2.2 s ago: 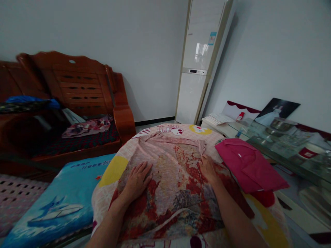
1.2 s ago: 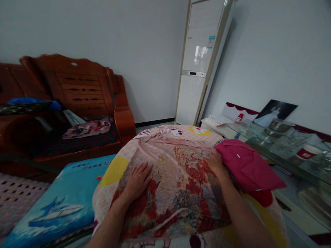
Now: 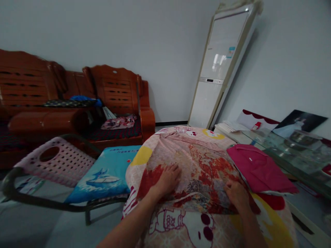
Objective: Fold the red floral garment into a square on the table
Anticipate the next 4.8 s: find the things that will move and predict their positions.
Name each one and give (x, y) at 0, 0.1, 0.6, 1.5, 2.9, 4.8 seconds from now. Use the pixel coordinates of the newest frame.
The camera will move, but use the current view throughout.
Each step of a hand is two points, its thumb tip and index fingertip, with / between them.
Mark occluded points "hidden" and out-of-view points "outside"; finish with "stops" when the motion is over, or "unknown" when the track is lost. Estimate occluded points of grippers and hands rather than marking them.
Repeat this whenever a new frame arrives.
left hand: (179, 179)/(182, 172) (188, 189)/(189, 184) (194, 197)/(194, 199) (201, 208)/(203, 209) (178, 177)/(181, 168) (186, 162)/(189, 156)
right hand: (227, 185)/(226, 189) (227, 185)/(226, 189) (227, 186)/(228, 188) (233, 186)/(234, 188) (235, 205)/(229, 204) (198, 146)/(197, 148)

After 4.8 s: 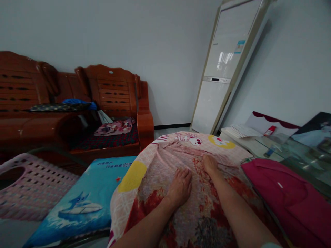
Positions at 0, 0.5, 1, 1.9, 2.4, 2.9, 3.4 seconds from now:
red floral garment: (197, 189) (197, 188) (197, 187) (202, 195) (204, 199) (201, 201) (210, 208)
left hand: (191, 184)/(194, 175) (191, 183)/(195, 175) (193, 183)/(194, 173) (190, 181)/(192, 172) (156, 176)/(156, 168) (152, 208)/(149, 206) (166, 228)/(158, 232)
right hand: (204, 159)/(203, 160) (206, 156)/(206, 157) (207, 155)/(206, 156) (218, 180)/(219, 172) (178, 238)/(171, 239) (179, 236)/(173, 236) (183, 229)/(178, 239)

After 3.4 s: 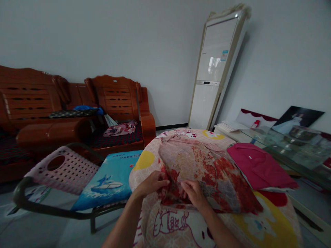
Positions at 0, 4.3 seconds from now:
right hand: (182, 183)/(179, 192) (221, 183)/(217, 186)

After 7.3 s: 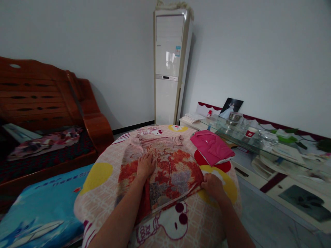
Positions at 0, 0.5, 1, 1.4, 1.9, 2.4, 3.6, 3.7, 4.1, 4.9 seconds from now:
right hand: (206, 183)/(205, 183) (208, 178)/(206, 178) (185, 165)/(182, 164) (184, 155)/(183, 152) (184, 147)/(183, 147) (179, 144)/(180, 145) (178, 138)/(182, 142) unknown

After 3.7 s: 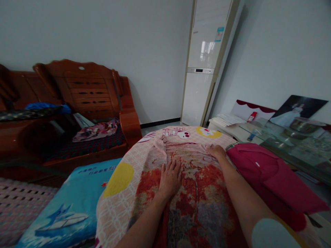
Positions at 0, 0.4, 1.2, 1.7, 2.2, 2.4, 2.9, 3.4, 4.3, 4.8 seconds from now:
red floral garment: (186, 192) (187, 191) (187, 191) (186, 191) (188, 189) (187, 191) (189, 189) (184, 188) (186, 192) (179, 185)
left hand: (180, 173)/(180, 163) (180, 173)/(182, 164) (180, 173)/(182, 163) (179, 174)/(184, 165) (182, 175)/(186, 166) (184, 175)/(186, 166) (184, 174)/(186, 164) (171, 169)/(172, 162) (188, 172)/(190, 165) (206, 172)/(210, 161)

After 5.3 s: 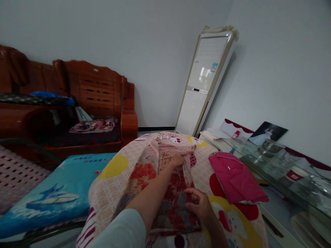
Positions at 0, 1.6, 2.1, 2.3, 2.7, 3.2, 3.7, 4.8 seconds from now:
red floral garment: (165, 186) (161, 186) (165, 186) (160, 190) (158, 189) (159, 186) (159, 186) (162, 164)
left hand: (184, 159)/(187, 155) (168, 159)/(171, 154) (177, 152)/(175, 148) (166, 150)/(166, 149) (154, 166)/(155, 168) (153, 200)/(154, 199) (141, 245)/(149, 223) (143, 183)/(154, 173)
right hand: (184, 205)/(182, 195) (167, 204)/(165, 205) (169, 203)/(166, 205) (185, 192)/(181, 192) (173, 209)/(175, 214) (164, 217)/(163, 222) (172, 237)/(166, 231) (177, 184)/(172, 180)

